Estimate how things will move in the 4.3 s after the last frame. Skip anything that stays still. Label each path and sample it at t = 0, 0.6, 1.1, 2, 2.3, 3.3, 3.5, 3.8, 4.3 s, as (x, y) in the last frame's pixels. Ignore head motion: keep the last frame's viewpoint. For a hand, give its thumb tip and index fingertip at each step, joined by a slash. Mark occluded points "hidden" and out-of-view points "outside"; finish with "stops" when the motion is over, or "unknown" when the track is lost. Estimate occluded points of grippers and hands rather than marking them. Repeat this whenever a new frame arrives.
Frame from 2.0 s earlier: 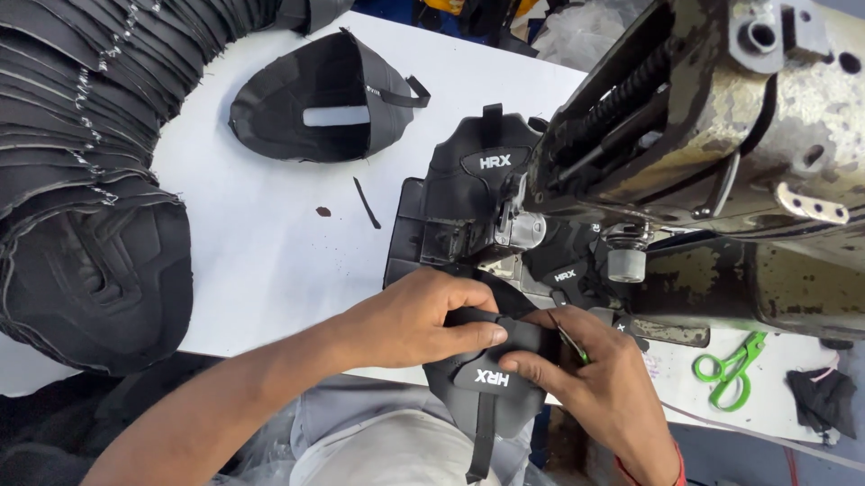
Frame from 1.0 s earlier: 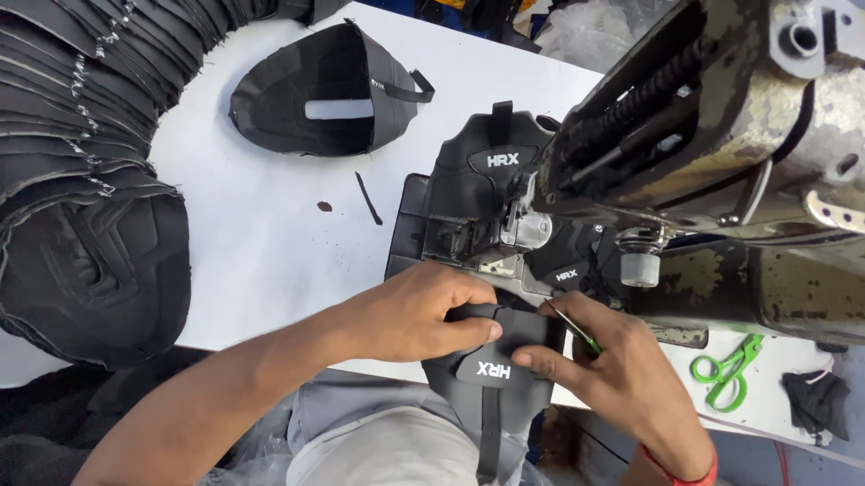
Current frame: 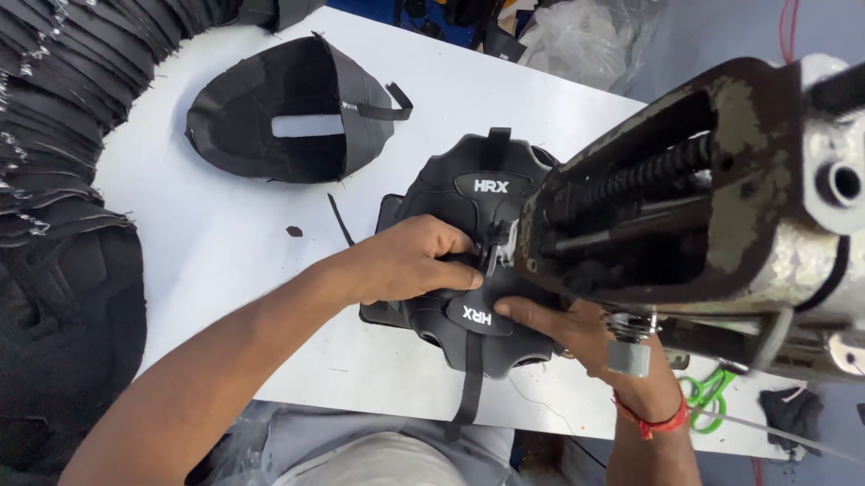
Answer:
black shoe upper with pull strap: (478, 185) (478, 185) (478, 185) (478, 185) (478, 185) (478, 185) (477, 133) (444, 197) (428, 204)
black shoe upper with pull strap: (476, 313) (482, 292) (481, 286) (489, 280) (484, 274) (465, 242) (463, 245) (469, 300) (469, 300)
green thread snips: hidden hidden hidden (568, 295) (560, 291) hidden hidden hidden (589, 369)
left hand: (476, 280)/(476, 284) (477, 272)/(485, 266) (459, 219)/(448, 187) (489, 264)/(483, 209) (487, 262)/(493, 210) (477, 270)/(458, 211) (469, 170)/(444, 168) (451, 279)/(427, 286) (401, 241)/(378, 220)
right hand: (503, 311)/(519, 282) (513, 291)/(533, 256) (510, 283)/(530, 267) (537, 277)/(547, 260) (539, 272)/(559, 266) (601, 265)/(607, 240) (608, 277)/(618, 253) (615, 300)/(633, 276) (559, 369)/(589, 343)

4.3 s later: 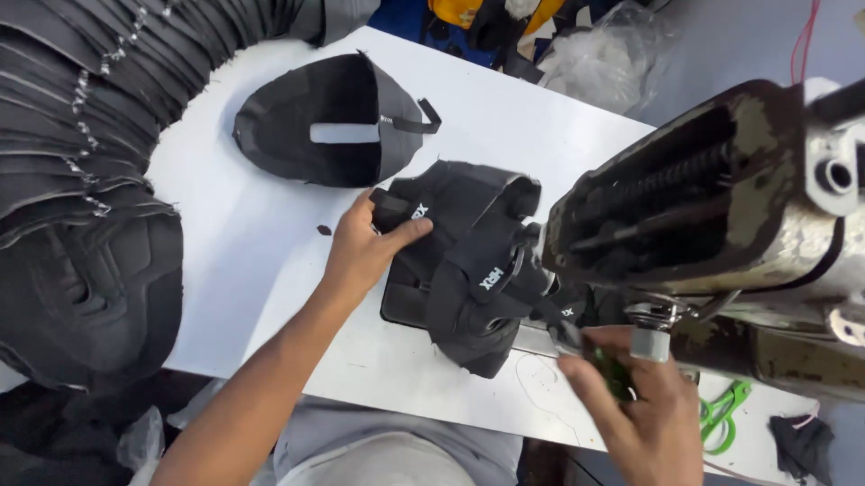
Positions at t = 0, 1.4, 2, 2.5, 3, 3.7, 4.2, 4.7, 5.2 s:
black shoe upper with pull strap: (453, 203) (599, 91) hidden hidden hidden hidden hidden hidden hidden
black shoe upper with pull strap: (480, 300) (489, 301) (500, 305) (495, 302) (493, 300) (498, 298) (494, 296) (498, 296) (501, 297)
green thread snips: (601, 364) hidden (593, 313) (582, 310) (578, 304) (592, 310) (585, 305) (585, 334) (586, 315)
left hand: (428, 232)/(406, 212) (483, 293)/(486, 260) (489, 272)/(485, 268) (496, 276)/(493, 271) (505, 285)/(498, 266) (505, 286)/(493, 258) (503, 284)/(491, 255) (501, 284)/(491, 253) (506, 280)/(497, 250)
right hand: (572, 362)/(603, 341) (583, 318)/(594, 298) (540, 305)/(552, 315) (537, 299)/(542, 291) (532, 297)/(532, 295) (557, 289)/(552, 293) (545, 297)/(537, 285) (589, 291)/(566, 299) (535, 302)/(537, 319)

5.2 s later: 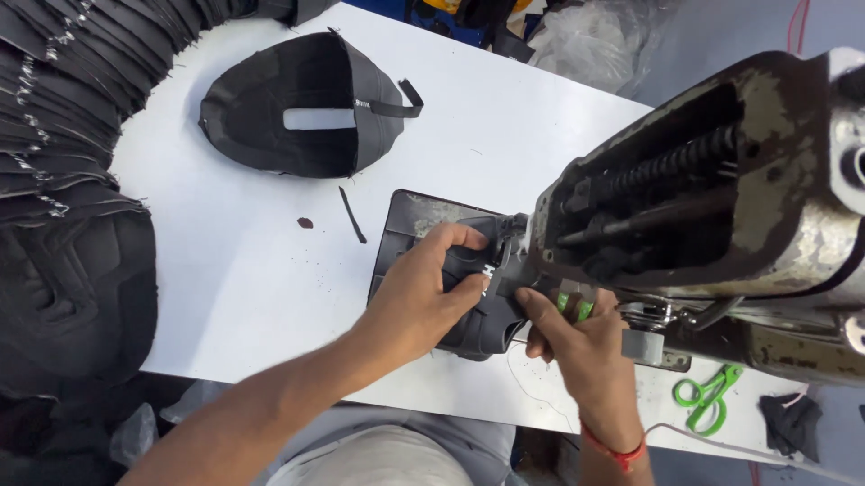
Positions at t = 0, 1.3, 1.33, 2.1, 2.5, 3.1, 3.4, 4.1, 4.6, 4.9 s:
black shoe upper with pull strap: (487, 290) (482, 280) (482, 280) (491, 270) (490, 251) (482, 242) (483, 240) (488, 265) (474, 268) (477, 269)
green thread snips: (573, 306) (529, 392) (527, 392) (517, 381) (529, 345) (552, 321) (551, 327) (527, 354) (532, 345) (535, 341)
left hand: (489, 276)/(478, 244) (484, 277)/(479, 232) (484, 277)/(479, 231) (492, 267)/(489, 216) (493, 257)/(498, 202) (496, 251)/(493, 213) (496, 255)/(494, 211) (496, 245)/(479, 222) (464, 275)/(456, 258) (467, 274)/(463, 261)
right hand: (520, 295)/(523, 313) (495, 355)/(505, 317) (494, 356)/(505, 317) (494, 349)/(507, 306) (509, 320)/(518, 276) (524, 305)/(526, 259) (523, 307)/(525, 266) (517, 324)/(515, 285) (535, 307)/(525, 277) (539, 299)/(528, 273)

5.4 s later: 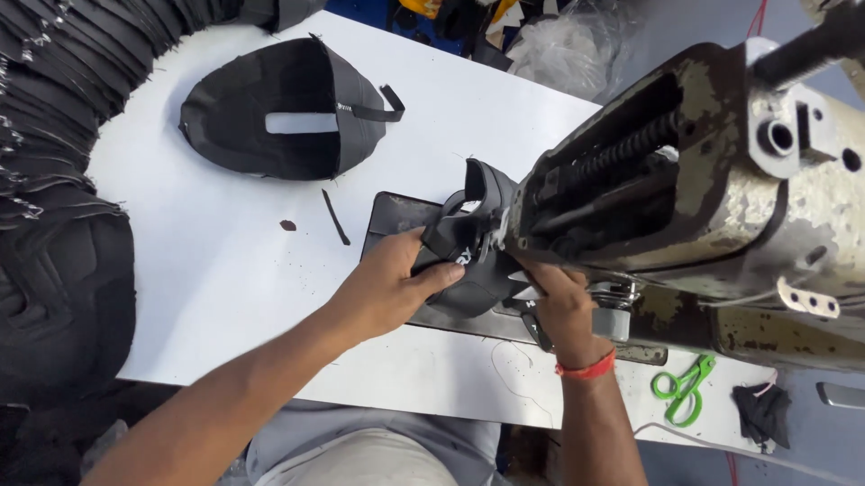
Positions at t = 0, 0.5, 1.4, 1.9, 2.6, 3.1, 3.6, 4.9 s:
black shoe upper with pull strap: (473, 250) (462, 237) (478, 214) (465, 218) (458, 204) stops
black shoe upper with pull strap: (284, 111) (284, 111) (284, 111) (284, 111) (284, 111) (284, 111) (284, 111) (355, 402)
green thread snips: (527, 286) (522, 316) (507, 373) (478, 385) (501, 385) (512, 384) (529, 316) (553, 392)
black HRX logo patch: hidden hidden hidden hidden hidden (550, 312) (546, 308) (521, 386)
left hand: (463, 274)/(450, 270) (473, 225)/(473, 219) (530, 198)/(494, 186) (437, 143)/(441, 187) (372, 258)/(378, 272) (391, 264)/(381, 275) (384, 257)/(378, 264) (340, 431)/(333, 405)
right hand: (529, 269)/(516, 249) (527, 294)/(522, 269) (491, 351)/(497, 340) (474, 385)/(470, 354) (493, 374)/(485, 354) (503, 367)/(494, 351) (530, 322)/(532, 293) (526, 391)/(528, 363)

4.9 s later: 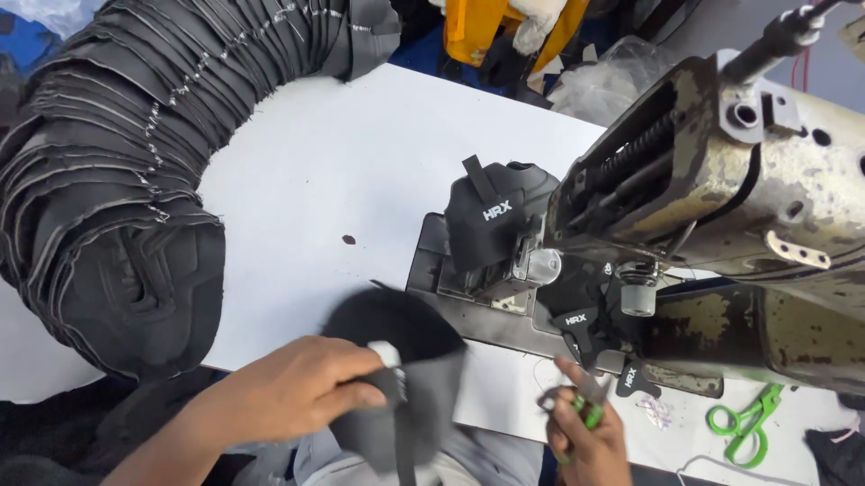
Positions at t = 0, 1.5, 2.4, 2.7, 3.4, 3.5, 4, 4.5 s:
black shoe upper with pull strap: (395, 375) (521, 368) (510, 365) (507, 362) (497, 330) (497, 315) (499, 302) (500, 295)
green thread snips: (587, 405) (589, 408) (588, 357) (584, 355) (575, 315) (572, 293) (581, 290) hidden
black HRX logo patch: (554, 401) (519, 405) (513, 387) (508, 384) (493, 341) (493, 326) (493, 319) (496, 307)
left hand: (380, 402)/(374, 383) (528, 377)/(510, 365) (518, 355)/(505, 351) (513, 350)/(500, 349) (497, 302)/(483, 308) (494, 291)/(479, 300) (496, 279)/(487, 289) (499, 270)/(487, 280)
right hand: (559, 403)/(561, 375) (541, 396)/(545, 400) (533, 382)/(554, 342) (523, 378)/(551, 332) (522, 337)/(562, 299) (521, 324)/(556, 274) (522, 309)/(534, 272) (527, 297)/(541, 288)

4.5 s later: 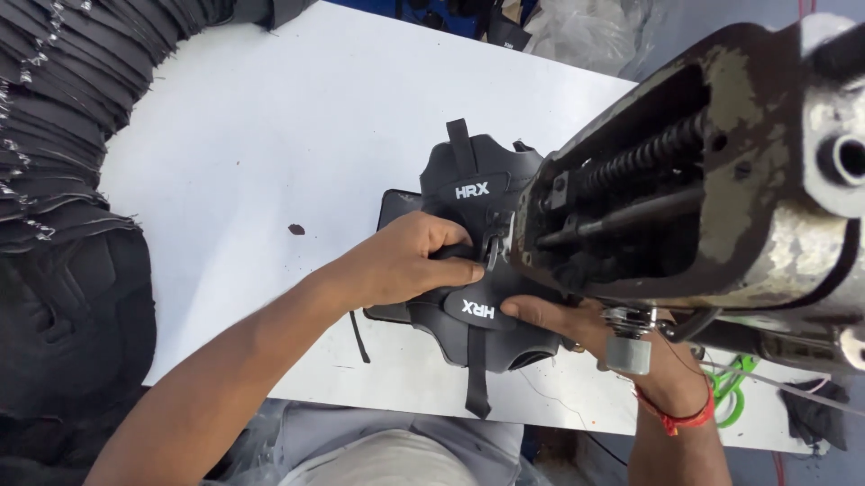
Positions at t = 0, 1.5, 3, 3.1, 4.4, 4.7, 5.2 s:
black shoe upper with pull strap: (473, 186) (473, 186) (473, 186) (473, 186) (499, 148) (437, 184) (362, 228)
black shoe upper with pull strap: (481, 308) (477, 273) (480, 253) (477, 254) (486, 252) (468, 296) (468, 296)
green thread snips: hidden hidden hidden hidden (536, 338) (550, 355) (575, 387)
black HRX logo patch: (478, 309) (475, 266) (468, 227) (464, 226) (470, 276) stops
left hand: (479, 275)/(466, 284) (474, 291)/(463, 243) (477, 246)/(456, 200) (466, 242)/(440, 199) (467, 184)/(444, 195) (454, 237)/(434, 250) (389, 260)/(372, 236)
right hand: (513, 307)/(529, 291) (510, 297)/(517, 264) (558, 229)/(568, 200) (571, 248)/(579, 226) (517, 316)/(537, 279) (571, 277)/(572, 260) (547, 374)/(554, 336)

